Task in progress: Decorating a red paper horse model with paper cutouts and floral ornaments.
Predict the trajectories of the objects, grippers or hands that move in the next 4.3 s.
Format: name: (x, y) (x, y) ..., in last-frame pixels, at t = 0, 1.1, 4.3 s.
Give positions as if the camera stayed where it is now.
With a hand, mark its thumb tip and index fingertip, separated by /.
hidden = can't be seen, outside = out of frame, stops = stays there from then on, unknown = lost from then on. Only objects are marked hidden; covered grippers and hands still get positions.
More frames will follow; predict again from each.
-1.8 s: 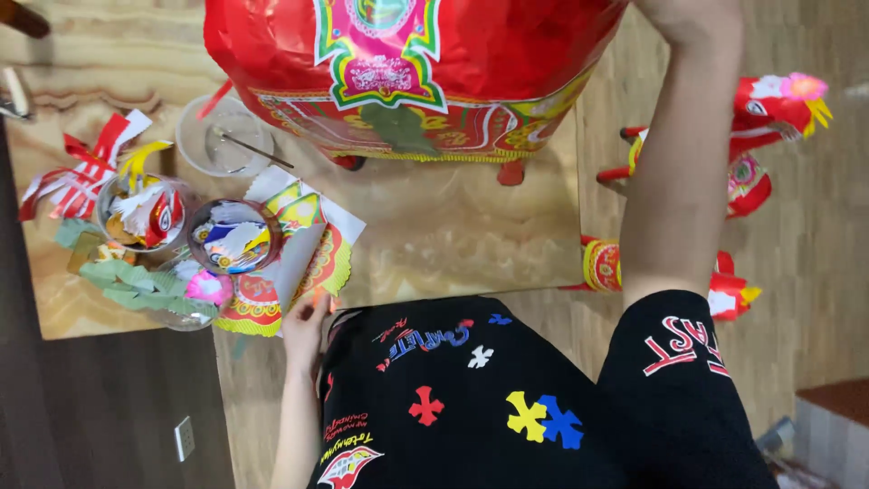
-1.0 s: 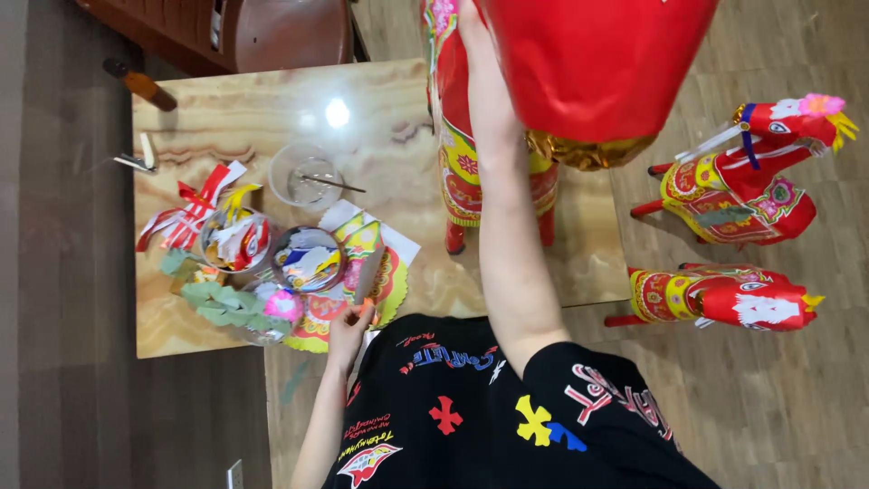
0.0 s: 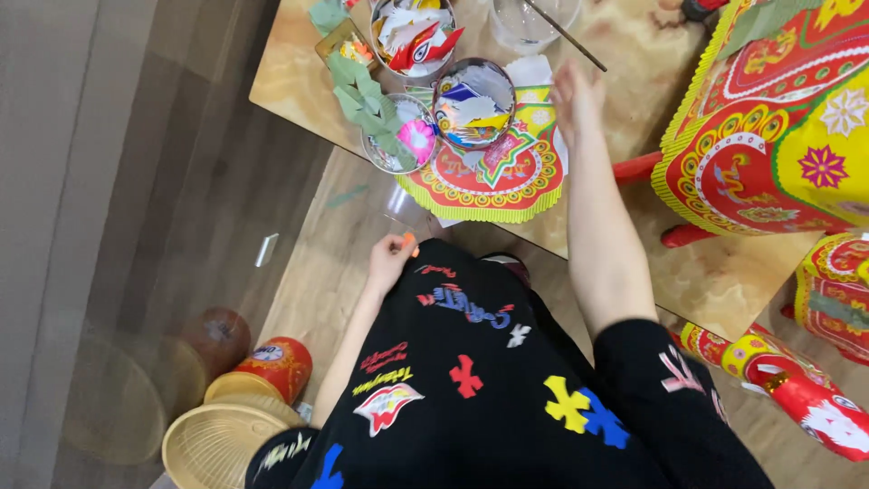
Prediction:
thin brown glue brush: (565, 35) (747, 71) (627, 7)
small orange paper flower: (411, 246) (408, 216) (391, 223)
left hand: (413, 241)/(411, 246) (416, 212)/(415, 219) (392, 218)/(393, 218)
right hand: (569, 64)/(583, 56) (792, 191)/(787, 175) (538, 33)/(546, 38)

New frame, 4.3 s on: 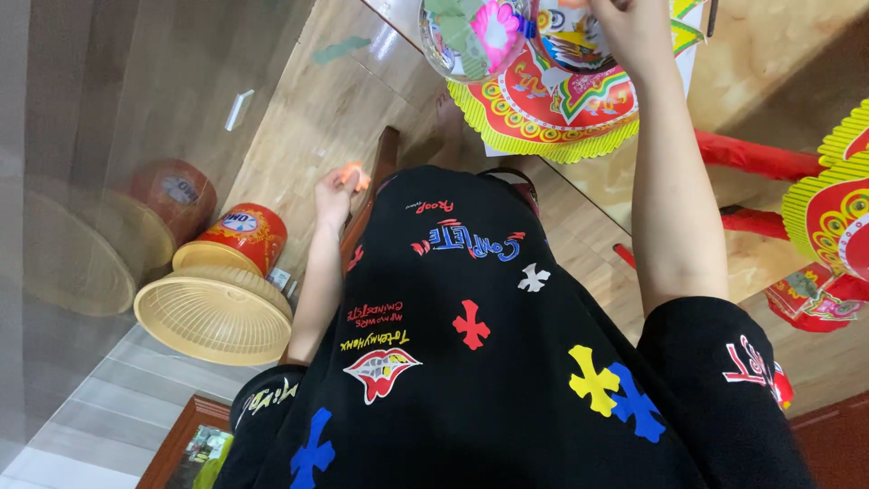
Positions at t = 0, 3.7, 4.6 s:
small orange paper flower: (354, 177) (401, 138) (406, 102)
left hand: (356, 171)/(358, 170) (408, 126)/(405, 137) (421, 99)/(415, 88)

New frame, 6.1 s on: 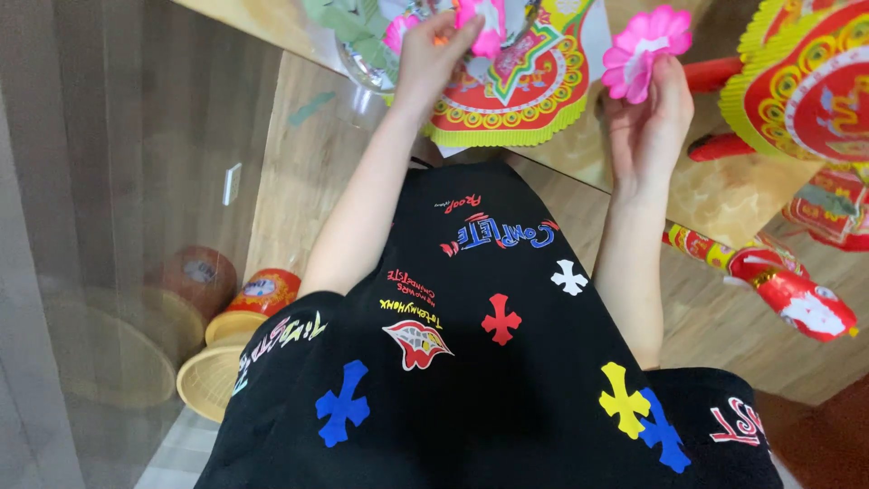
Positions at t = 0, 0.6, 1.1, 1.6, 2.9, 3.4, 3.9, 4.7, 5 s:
thin brown glue brush: outside outside outside outside outside outside (604, 19) (857, 66) outside
pink paper flower: (646, 52) (803, 213) hidden hidden hidden hidden hidden hidden hidden
pink paper flower: (482, 20) (541, 60) stops
left hand: (480, 27)/(468, 17) (776, 229)/(766, 209) unknown
right hand: (665, 61)/(653, 51) (816, 248)/outside unknown

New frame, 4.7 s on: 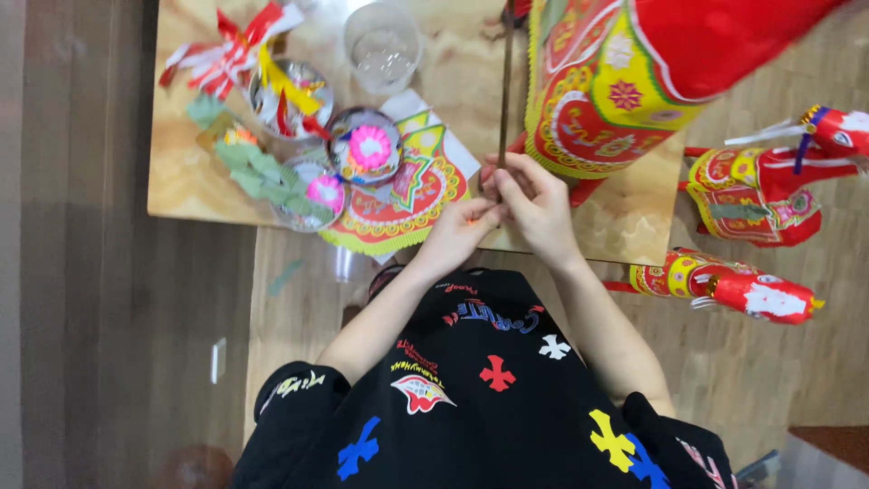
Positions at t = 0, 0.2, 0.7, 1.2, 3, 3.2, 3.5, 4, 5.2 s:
thin brown glue brush: (505, 88) (730, 49) outside outside hidden hidden (434, 83) (398, 86) (398, 86)
small orange paper flower: hidden hidden hidden hidden hidden hidden (369, 258) (374, 168) (733, 346)
left hand: (502, 210)/(510, 211) (510, 217)/(519, 218) (494, 228)/(502, 236) (492, 230)/(500, 237) unknown
right hand: (503, 174)/(495, 156) (701, 180)/(698, 147) outside outside unknown

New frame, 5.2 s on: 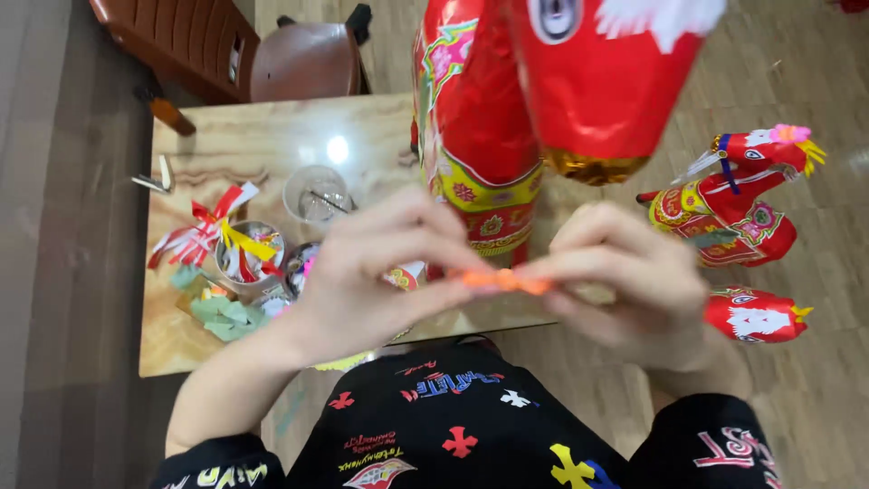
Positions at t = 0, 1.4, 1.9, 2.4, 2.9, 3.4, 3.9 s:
small orange paper flower: (505, 281) (438, 208) (433, 209) (441, 213) (432, 206) (427, 224) (489, 274)
small orange paper flower: hidden hidden hidden hidden (417, 205) (354, 240) hidden
left hand: (472, 289)/(479, 264) (435, 214)/(441, 209) (438, 219)/(438, 211) (436, 215)/(440, 200) (411, 212)/(402, 182) (342, 249)/(339, 244) (287, 232)/(284, 235)
right hand: (526, 289)/(529, 263) (451, 224)/(460, 169) (464, 201)/(462, 192) (466, 196)/(465, 180) (454, 191)/(453, 181) (441, 215)/(441, 212) (498, 264)/(499, 261)

